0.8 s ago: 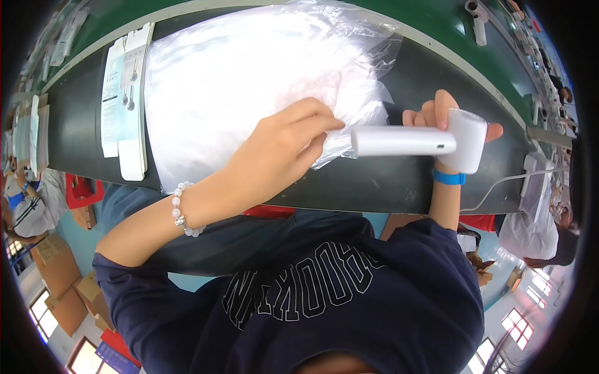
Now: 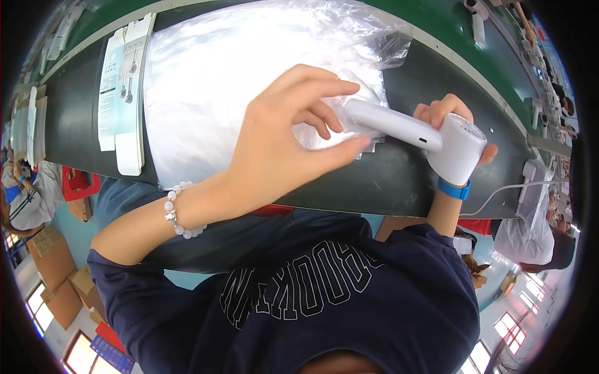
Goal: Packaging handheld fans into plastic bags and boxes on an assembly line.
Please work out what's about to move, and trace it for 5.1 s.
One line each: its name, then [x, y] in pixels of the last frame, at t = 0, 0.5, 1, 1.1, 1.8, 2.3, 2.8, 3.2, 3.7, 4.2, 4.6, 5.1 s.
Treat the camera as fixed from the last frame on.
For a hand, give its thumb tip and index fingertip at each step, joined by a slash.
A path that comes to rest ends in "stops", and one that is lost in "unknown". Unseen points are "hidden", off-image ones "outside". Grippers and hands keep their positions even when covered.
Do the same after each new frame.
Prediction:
white handheld fan: [431, 139] [435, 146] [445, 163] [439, 172] [409, 140] [374, 138] [420, 115] outside outside stops
clear plastic bag: [332, 98] [335, 97] [345, 96] [357, 105] [364, 107] [363, 117] [415, 109] outside outside stops
white handheld fan: [477, 18] [477, 18] [477, 18] [477, 18] [477, 18] [477, 18] [477, 18] [477, 18] [477, 18] outside outside [484, 83]
clear plastic bag: hidden hidden hidden hidden hidden hidden hidden [335, 112] [335, 112] [335, 112] [316, 104] [318, 108]
left hand: [341, 133]/[361, 94] [336, 133]/[368, 101] [342, 143]/[385, 98] [351, 158]/[399, 116] [366, 187]/[427, 129] [353, 192]/[420, 131] [361, 172]/[415, 90] [324, 172]/[335, 164] [316, 169]/[317, 164] [316, 167]/[321, 162] [326, 150]/[323, 146] [328, 160]/[338, 146]
right hand: [504, 159]/[436, 119] [518, 183]/[447, 130] [507, 210]/[456, 133] [495, 228]/[445, 135] [393, 144]/[446, 102] [363, 159]/[395, 95] [407, 138]/[472, 101] outside outside outside outside [530, 134]/[506, 73]

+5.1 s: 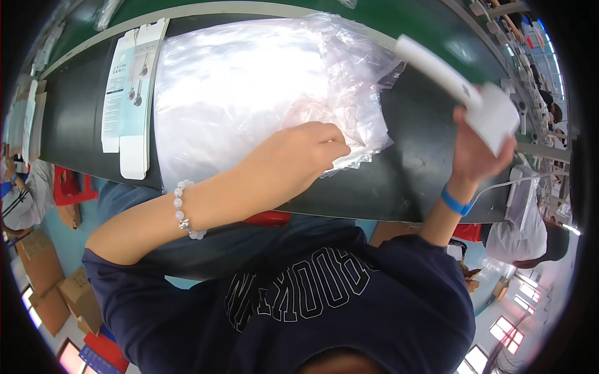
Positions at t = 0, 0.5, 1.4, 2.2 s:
white handheld fan: [470, 96] [418, 171] [399, 159] [402, 110]
clear plastic bag: [320, 122] [329, 120] [348, 129] [386, 91]
left hand: [332, 168]/[341, 155] [326, 149]/[343, 134] [367, 190]/[407, 135] [379, 200]/[426, 195]
right hand: [512, 138]/[490, 86] [455, 206]/[443, 137] [392, 191]/[429, 124] [428, 181]/[457, 153]

